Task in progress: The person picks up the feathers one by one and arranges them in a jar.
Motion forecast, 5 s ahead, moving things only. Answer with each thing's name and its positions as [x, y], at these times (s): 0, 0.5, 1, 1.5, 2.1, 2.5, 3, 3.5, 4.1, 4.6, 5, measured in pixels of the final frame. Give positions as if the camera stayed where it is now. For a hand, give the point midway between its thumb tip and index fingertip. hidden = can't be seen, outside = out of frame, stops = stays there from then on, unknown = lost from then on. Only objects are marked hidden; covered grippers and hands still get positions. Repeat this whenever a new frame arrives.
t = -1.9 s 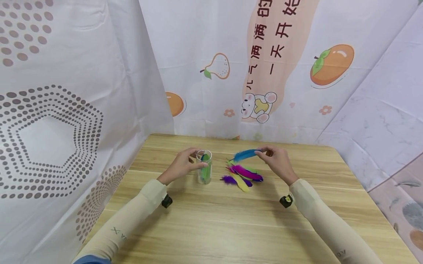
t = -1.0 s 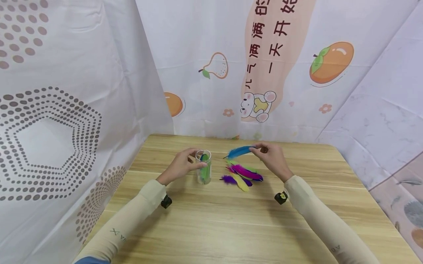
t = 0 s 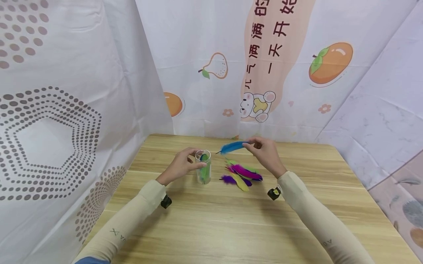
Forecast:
light blue feather: [232, 147] [228, 145] [222, 145] [217, 146] [210, 149] [206, 153] [203, 157] [201, 160] [204, 171] stops
right hand: [242, 144] [240, 143] [233, 142] [228, 144] [221, 147] [214, 149] [206, 153] [200, 157] [201, 156] [214, 152] [227, 158]

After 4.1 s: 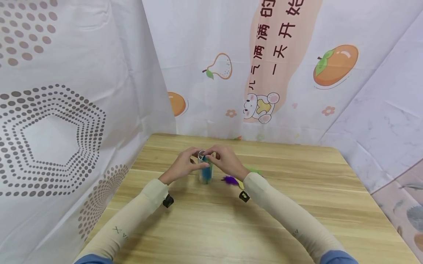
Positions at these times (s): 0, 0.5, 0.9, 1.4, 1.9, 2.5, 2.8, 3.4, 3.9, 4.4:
right hand: [203, 156] [217, 152] [230, 159] [242, 165] [250, 171] [255, 179] [255, 180] [257, 180] [261, 173] [262, 171]

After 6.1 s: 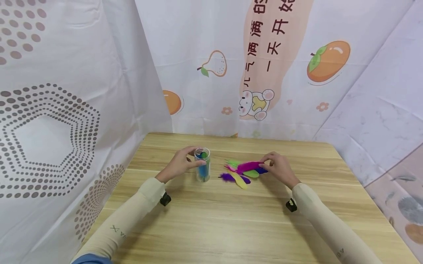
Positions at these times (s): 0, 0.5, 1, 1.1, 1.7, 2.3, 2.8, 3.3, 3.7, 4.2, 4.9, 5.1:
magenta feather: [249, 166] [248, 166] [248, 168] [249, 167] [251, 166] [250, 162] [249, 160] [248, 154] [247, 153] [246, 152] [245, 148] [243, 147]
right hand: [260, 166] [259, 165] [260, 164] [260, 164] [261, 162] [262, 159] [260, 157] [260, 152] [259, 149] [259, 148] [257, 144] [256, 143]

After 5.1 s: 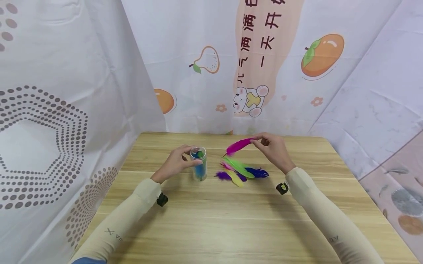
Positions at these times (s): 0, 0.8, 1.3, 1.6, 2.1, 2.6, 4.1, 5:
magenta feather: [238, 145] [232, 143] [227, 142] [225, 141] [221, 139] [219, 137] [202, 148] [197, 156]
right hand: [250, 141] [244, 138] [241, 137] [239, 136] [234, 133] [232, 131] [211, 143] [197, 153]

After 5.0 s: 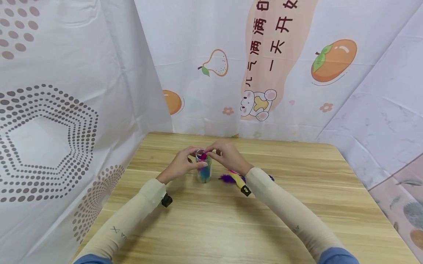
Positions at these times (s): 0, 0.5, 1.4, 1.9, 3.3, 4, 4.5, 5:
magenta feather: [203, 158] [203, 170] stops
right hand: [203, 154] [203, 154] [226, 157] [238, 162] [251, 179] [252, 183] [254, 181] [255, 175]

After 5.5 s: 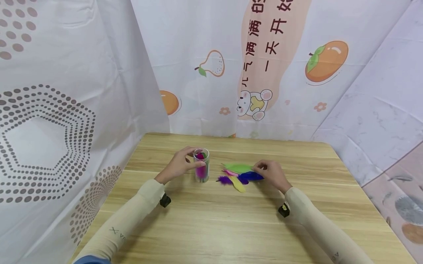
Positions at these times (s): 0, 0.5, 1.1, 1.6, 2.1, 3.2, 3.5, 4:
lime green feather: [241, 167] [243, 164] [241, 161] [240, 158] [239, 156] [236, 149] [235, 148] [231, 144]
right hand: [252, 170] [254, 166] [254, 162] [254, 160] [253, 157] [252, 150] [251, 149] [247, 145]

